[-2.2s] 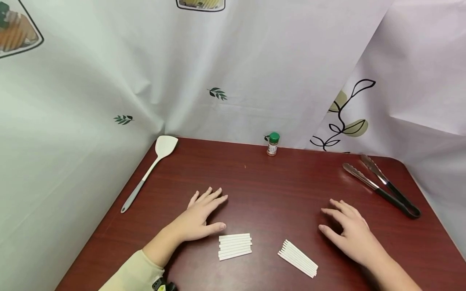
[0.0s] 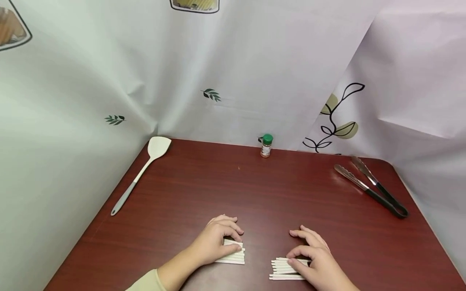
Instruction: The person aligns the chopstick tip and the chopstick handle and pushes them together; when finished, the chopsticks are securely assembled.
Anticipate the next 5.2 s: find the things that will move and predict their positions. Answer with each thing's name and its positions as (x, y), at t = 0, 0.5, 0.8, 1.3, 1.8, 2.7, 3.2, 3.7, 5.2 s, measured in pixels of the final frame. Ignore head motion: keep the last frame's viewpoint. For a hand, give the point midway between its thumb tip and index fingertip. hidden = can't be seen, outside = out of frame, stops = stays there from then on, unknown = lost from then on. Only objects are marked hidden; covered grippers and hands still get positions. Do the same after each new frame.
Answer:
white chopstick handle: hidden (230, 239) (229, 230) (234, 217) (244, 217) stops
white chopstick tip: hidden (295, 243) (298, 226) (283, 225) (274, 216) (274, 220) stops
left hand: (238, 250) (237, 245) (237, 235) (243, 221) (255, 221) (254, 222) stops
right hand: (288, 266) (291, 248) (291, 229) (271, 226) (262, 219) (262, 224) stops

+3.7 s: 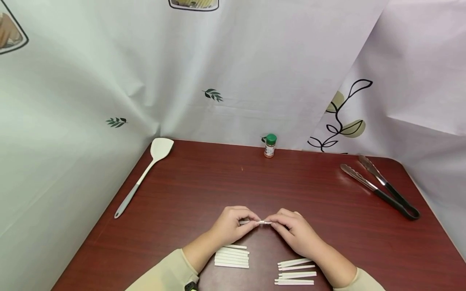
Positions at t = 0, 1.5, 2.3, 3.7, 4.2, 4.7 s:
white chopstick handle: (248, 221) (249, 223) (250, 225) (253, 228) (238, 213) (230, 203)
white chopstick tip: (278, 224) (279, 223) (280, 226) (258, 200) (242, 189) (233, 181)
left hand: (257, 226) (258, 227) (259, 231) (253, 239) (238, 222) (228, 213)
right hand: (265, 227) (268, 227) (265, 230) (255, 196) (239, 186) (229, 178)

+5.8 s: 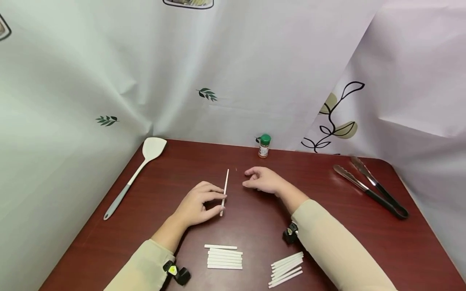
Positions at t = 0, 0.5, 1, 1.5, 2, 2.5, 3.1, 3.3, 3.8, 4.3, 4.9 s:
white chopstick handle: (221, 247) (221, 247) (221, 247) (221, 247) (221, 247) (221, 247) (228, 253) (231, 250) (234, 247) (245, 261) (249, 271)
white chopstick tip: (287, 259) (287, 259) (287, 259) (287, 259) (287, 259) (287, 259) (290, 264) (290, 261) (292, 252) (283, 271) (278, 275)
left hand: (222, 205) (229, 227) (234, 245) (233, 253) (234, 259) (236, 257) (236, 262) (238, 258) (239, 247) (250, 267) (254, 277)
right hand: (241, 181) (276, 207) (287, 232) (276, 262) (274, 269) (275, 270) (277, 276) (276, 267) (276, 255) (266, 272) (262, 278)

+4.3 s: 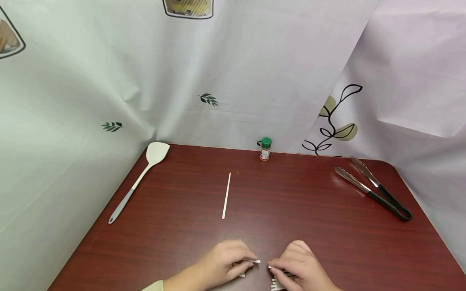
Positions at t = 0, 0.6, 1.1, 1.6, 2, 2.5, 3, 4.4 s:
white chopstick handle: (245, 259) (249, 269) (249, 269) (249, 270) (249, 269) (252, 264) (263, 269) (247, 222)
white chopstick tip: (285, 272) (279, 276) (279, 274) (279, 274) (279, 273) (277, 253) (281, 235) (247, 197)
left hand: (252, 268) (256, 278) (258, 279) (259, 281) (259, 278) (255, 273) (261, 283) (247, 236)
right hand: (268, 273) (264, 279) (265, 277) (265, 277) (264, 276) (282, 257) (280, 228) (247, 195)

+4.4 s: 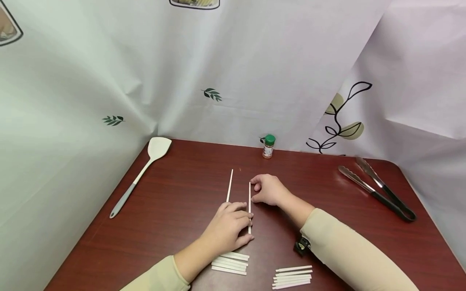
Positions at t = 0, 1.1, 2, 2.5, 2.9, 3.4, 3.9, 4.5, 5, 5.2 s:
white chopstick handle: (250, 221) (240, 211) stops
white chopstick tip: (250, 195) (241, 187) stops
left hand: (249, 235) (239, 222) (237, 217) (238, 217) (246, 233) (246, 251) (243, 261) (243, 264) (243, 268) (244, 268)
right hand: (249, 193) (236, 184) (235, 181) (235, 179) (247, 183) (276, 208) (289, 236) (280, 280) stops

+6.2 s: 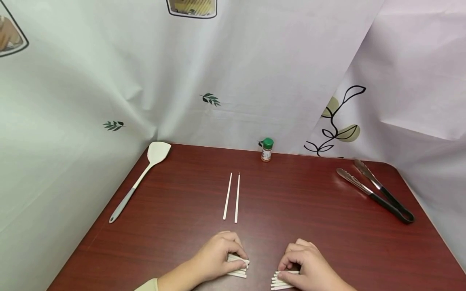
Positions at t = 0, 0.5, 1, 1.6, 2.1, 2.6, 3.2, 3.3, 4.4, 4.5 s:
white chopstick handle: (236, 258) (237, 256) (243, 250) (252, 261) (253, 265) (252, 265) (253, 265) (252, 265) (254, 268) (254, 269)
white chopstick tip: (292, 272) (294, 256) (294, 257) (285, 269) (283, 272) stops
left hand: (244, 268) (245, 264) (251, 255) (259, 267) (261, 271) (261, 272) (261, 272) (261, 272) (264, 275) (264, 276)
right hand: (277, 281) (280, 261) (279, 260) (269, 271) (268, 274) stops

